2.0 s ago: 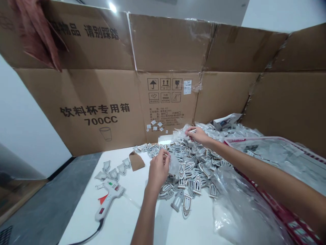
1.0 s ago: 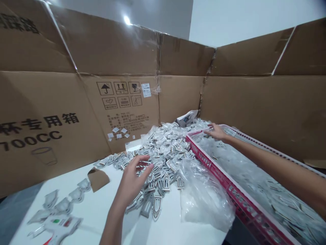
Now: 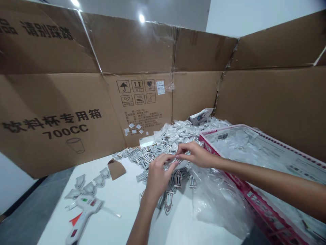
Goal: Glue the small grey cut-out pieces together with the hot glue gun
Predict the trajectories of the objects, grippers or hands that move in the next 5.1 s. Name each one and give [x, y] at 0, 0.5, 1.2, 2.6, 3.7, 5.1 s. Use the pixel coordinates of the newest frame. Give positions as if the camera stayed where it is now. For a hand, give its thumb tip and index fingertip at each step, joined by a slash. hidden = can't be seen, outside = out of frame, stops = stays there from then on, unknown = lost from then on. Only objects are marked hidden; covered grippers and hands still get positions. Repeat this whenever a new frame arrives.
bagged grey cut-out piece: [177, 161] [201, 131] hidden hidden hidden hidden
left hand: [177, 161]/[177, 158] [165, 164]/[164, 163] [173, 160]/[171, 159] [158, 181]/[158, 176] [163, 179]/[159, 173] [155, 159]/[157, 159]
right hand: [177, 157]/[179, 159] [205, 127]/[206, 128] [189, 148]/[190, 148] [175, 158]/[173, 160] [174, 167]/[174, 162] [160, 163]/[159, 161]

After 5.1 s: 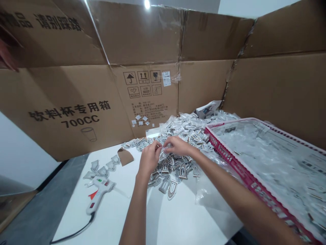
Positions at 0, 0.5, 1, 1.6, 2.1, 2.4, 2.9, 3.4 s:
bagged grey cut-out piece: [163, 152] [160, 158] [160, 155] [197, 103] hidden hidden hidden hidden
left hand: [160, 148]/[162, 148] [158, 153]/[159, 156] [157, 149]/[159, 148] [164, 150]/[159, 148] [164, 154]/[161, 152] [164, 156]/[161, 155] [154, 163]/[154, 161] [154, 164]/[154, 163]
right hand: [165, 152]/[164, 150] [163, 154]/[162, 156] [163, 147]/[162, 148] [205, 102]/[205, 100] outside [230, 126]/[227, 124] [168, 135]/[158, 133] [172, 131]/[168, 131]

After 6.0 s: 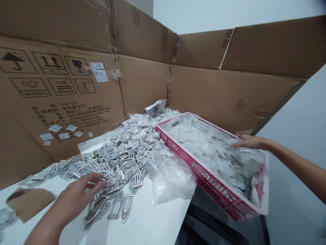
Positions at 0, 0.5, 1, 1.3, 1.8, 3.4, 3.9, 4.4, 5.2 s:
left hand: [106, 181]/[103, 180] [109, 179]/[106, 179] [110, 180]/[106, 180] [109, 181]/[106, 182] [125, 169]/[122, 165] [111, 179]/[108, 179] [108, 181]/[104, 180] [105, 186]/[102, 186] [101, 205]/[99, 196]
right hand: [231, 143]/[234, 140] [229, 141]/[233, 141] [230, 162]/[226, 156] [232, 163]/[231, 157] unknown

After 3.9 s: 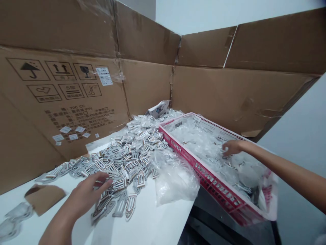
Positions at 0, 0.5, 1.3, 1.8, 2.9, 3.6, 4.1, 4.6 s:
left hand: [113, 180]/[109, 179] [110, 184]/[107, 185] [106, 202]/[104, 194] [105, 202]/[105, 195] [105, 200]/[105, 195] [110, 190]/[108, 189] stops
right hand: [216, 152]/[218, 146] [210, 149]/[210, 143] [106, 150]/[106, 146] [131, 141]/[130, 140] [139, 126]/[141, 124] [193, 117]/[194, 122] [219, 130]/[222, 132] unknown

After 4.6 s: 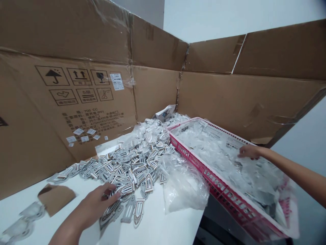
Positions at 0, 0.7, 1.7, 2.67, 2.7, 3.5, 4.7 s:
small clear plastic bag: hidden hidden hidden hidden hidden [127, 171] [131, 178]
left hand: [120, 193]/[117, 191] [117, 198]/[114, 198] [113, 205]/[113, 199] [129, 190]/[126, 173] [129, 190]/[127, 173] [131, 176]/[128, 173] [128, 177]/[129, 176]

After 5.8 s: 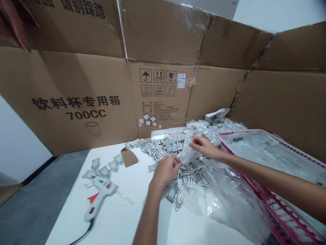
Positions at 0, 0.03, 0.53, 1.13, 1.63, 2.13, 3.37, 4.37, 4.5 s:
small clear plastic bag: [187, 152] [190, 156] [197, 208] outside hidden hidden hidden hidden hidden
left hand: [180, 165]/[181, 166] [180, 166]/[181, 168] [176, 163]/[176, 167] [181, 160]/[176, 162] [182, 165]/[177, 164] [185, 165]/[178, 165] [190, 191]/[187, 185] [84, 221]/[86, 221] [81, 193]/[80, 193]
right hand: [189, 144]/[192, 147] [190, 149]/[194, 150] [195, 205]/[198, 206] outside outside outside [216, 131]/[221, 131] [107, 180]/[112, 174] [107, 178]/[113, 172]

